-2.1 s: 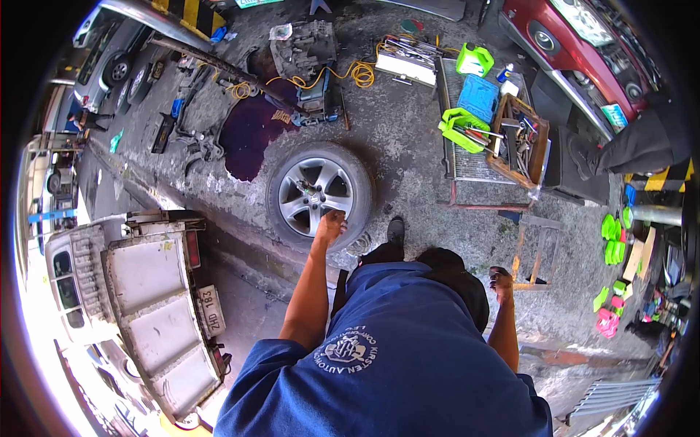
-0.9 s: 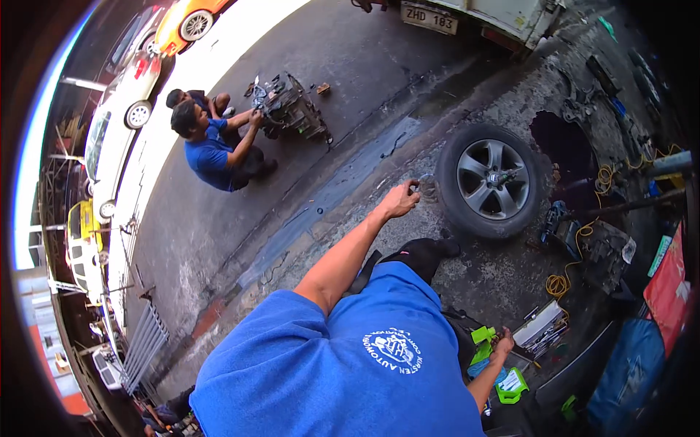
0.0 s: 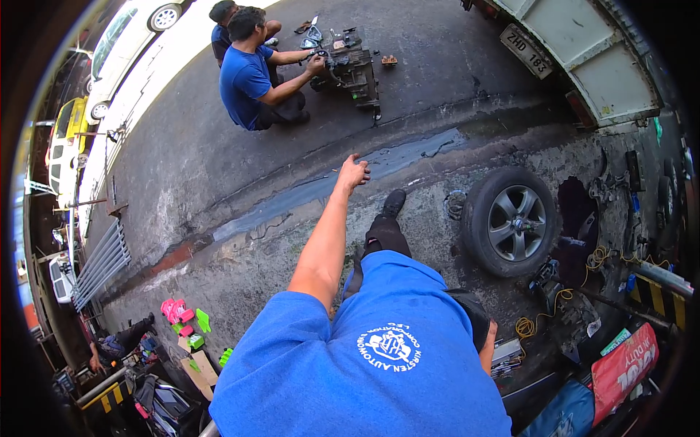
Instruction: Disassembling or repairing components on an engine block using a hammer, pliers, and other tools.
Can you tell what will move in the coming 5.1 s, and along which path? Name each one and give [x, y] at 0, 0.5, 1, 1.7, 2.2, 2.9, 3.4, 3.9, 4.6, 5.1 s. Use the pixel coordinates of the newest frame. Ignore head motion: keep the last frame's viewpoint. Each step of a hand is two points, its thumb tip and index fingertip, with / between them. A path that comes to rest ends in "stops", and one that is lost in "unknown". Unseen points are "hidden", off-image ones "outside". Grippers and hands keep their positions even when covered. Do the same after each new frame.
short sledge hammer with black handle: [424, 388] [424, 388] [424, 388] [420, 397] [504, 344] [534, 149] [485, 8] outside outside [327, 12]
left hand: [366, 162]/[358, 154] [381, 170]/[379, 171] [473, 192]/[467, 185] [527, 268]/[524, 261] [454, 222]/[448, 218] [369, 127]/[370, 132] [401, 18]/[401, 24] [371, 7]/[373, 11] [327, 9]/[332, 13] [327, 40]/[329, 40]
right hand: [489, 311]/[484, 310] [498, 296]/[492, 295] [424, 370]/[416, 370] [419, 394]/[410, 391] [496, 342]/[492, 345] [529, 151]/[531, 162] [483, 5]/[492, 12] outside outside [332, 7]/[328, 10]

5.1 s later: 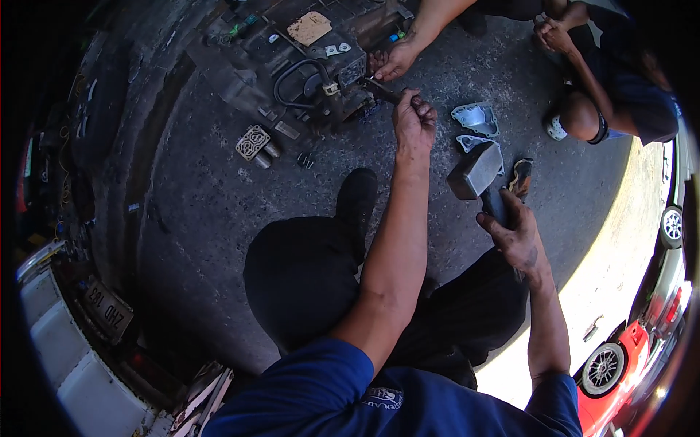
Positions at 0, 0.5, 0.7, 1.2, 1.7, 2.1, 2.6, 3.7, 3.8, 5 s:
short sledge hammer with black handle: [486, 188] [388, 140] [384, 130] [374, 111] [368, 111] [368, 112] [362, 120] [418, 95] [408, 95] [369, 108]
metal locking pliers: [389, 95] [386, 95] [386, 92] [370, 89] [369, 87] [367, 88] [370, 90] [388, 99] [381, 93] [373, 87]
left hand: [414, 88]/[412, 92] [410, 84]/[415, 85] [401, 76]/[405, 76] [404, 79]/[404, 83] [415, 84]/[411, 87] [413, 88]/[413, 91] [415, 91]/[417, 96] [424, 93]/[421, 94] [421, 93]/[418, 95] [405, 89]/[412, 93]
right hand: [482, 217]/[491, 205] [420, 153]/[420, 125] [404, 128]/[406, 110] [419, 88]/[392, 74] [404, 68]/[363, 52] [398, 106]/[400, 96] [389, 113]/[393, 101] [448, 107]/[451, 86] [442, 104]/[445, 82] [399, 102]/[392, 98]

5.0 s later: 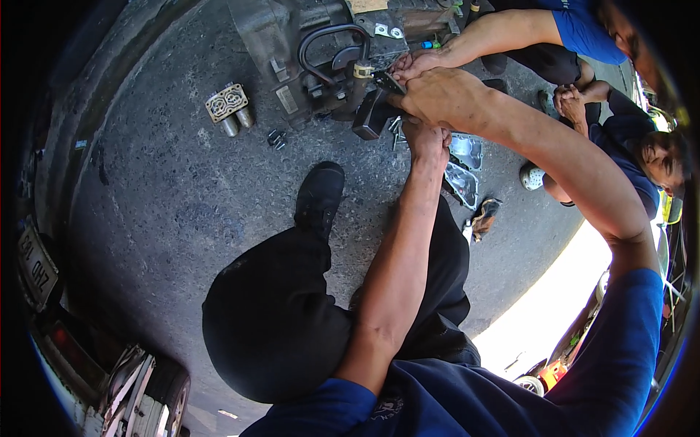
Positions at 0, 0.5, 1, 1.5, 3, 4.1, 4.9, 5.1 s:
short sledge hammer with black handle: [383, 107] [380, 101] [381, 101] [379, 107] [377, 112] [425, 121] [358, 199] [357, 197]
metal locking pliers: [392, 86] [391, 85] [391, 83] [391, 82] [390, 87] [391, 87] [406, 98] [401, 104]
left hand: [424, 101]/[429, 107] [433, 101]/[434, 110] [432, 99]/[433, 107] [412, 98]/[416, 98] [434, 101]/[436, 109] [434, 102]/[436, 106] [426, 105]/[424, 109] [429, 116]/[422, 114]
right hand: [418, 113]/[411, 106] [416, 108]/[421, 96] [418, 111]/[420, 98] [416, 118]/[420, 105] [414, 120]/[404, 102] [463, 144]/[456, 119] [356, 241]/[359, 222] [357, 240]/[356, 215]

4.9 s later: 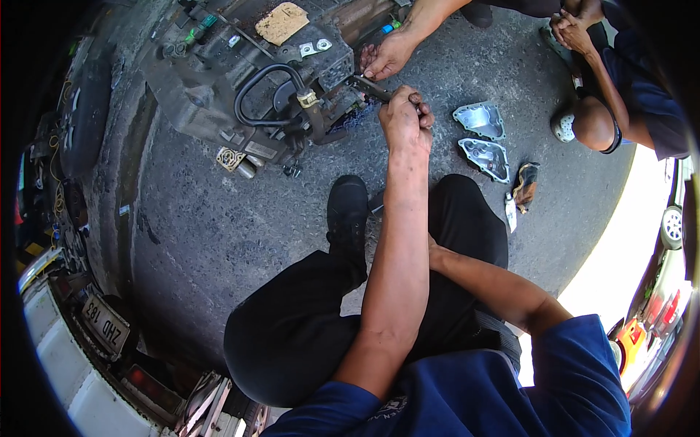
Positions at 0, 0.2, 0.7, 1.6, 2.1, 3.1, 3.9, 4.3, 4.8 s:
short sledge hammer with black handle: [381, 205] [378, 203] [376, 221] stops
metal locking pliers: [383, 95] [382, 103] [383, 98] [383, 104] [382, 108] [381, 107] [371, 96] [366, 92] [361, 86]
left hand: [407, 94]/[406, 99] [414, 104]/[408, 104] [408, 92]/[409, 97] [409, 124]/[426, 131] [418, 122]/[439, 146] [387, 130]/[399, 126] [379, 95]/[394, 109] [376, 82]/[393, 92] [376, 74]/[396, 76]
right hand: [391, 245]/[392, 224] [392, 244]/[387, 219] [415, 81]/[401, 88] [373, 107]/[382, 117] [383, 122]/[390, 122] [372, 113]/[381, 124] [384, 124]/[387, 114] [386, 119]/[387, 114] [382, 110]/[383, 99]

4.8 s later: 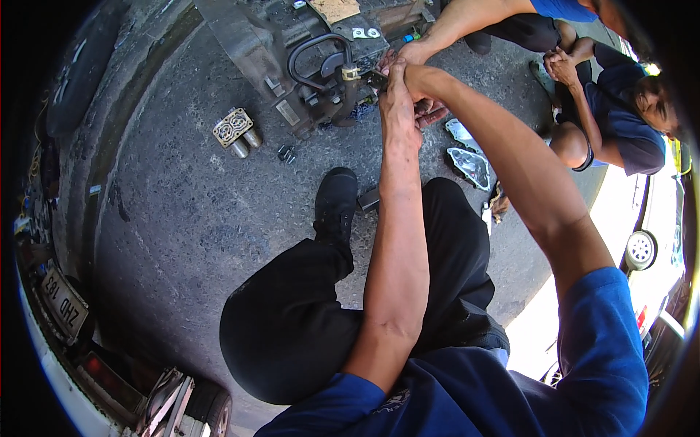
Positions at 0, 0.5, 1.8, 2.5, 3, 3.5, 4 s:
metal locking pliers: [378, 82] [388, 84] [386, 92] [401, 108] stops
left hand: [404, 70]/[414, 78] [390, 88]/[409, 89] [394, 94]/[417, 117] [383, 127]/[417, 133] [413, 116]/[429, 117] [418, 113]/[425, 114] [417, 124]/[430, 129]
right hand: [389, 108]/[391, 99] [398, 97]/[401, 97] [382, 107]/[393, 113] [376, 99]/[401, 121] [373, 97]/[399, 120] [374, 98]/[400, 120] [374, 103]/[399, 122]

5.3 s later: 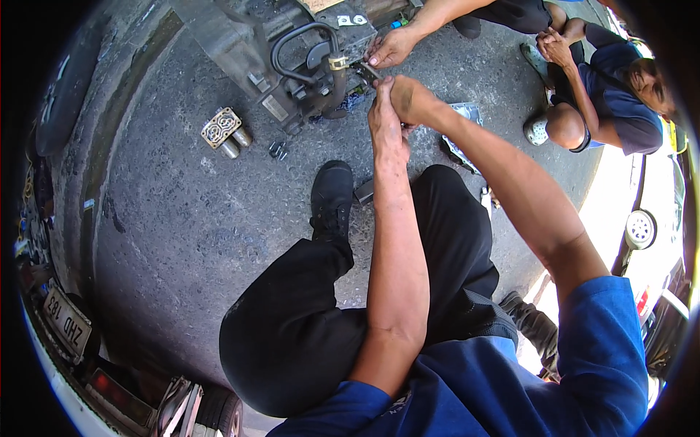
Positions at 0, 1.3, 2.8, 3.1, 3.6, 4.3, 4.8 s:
metal locking pliers: [371, 74] [375, 77] [395, 79] [392, 73] [389, 83] [399, 81] [397, 79]
left hand: [384, 78]/[396, 83] [386, 76]/[408, 80] [408, 62]/[408, 73] [405, 59]/[404, 71] [412, 72]/[412, 79] [403, 79]/[414, 81] [403, 81]/[415, 80]
right hand: [379, 101]/[382, 100] [391, 94]/[400, 99] [377, 227]/[376, 216] [384, 216]/[382, 206] [387, 214]/[383, 204] [388, 167]/[389, 159] [400, 125]/[402, 125]

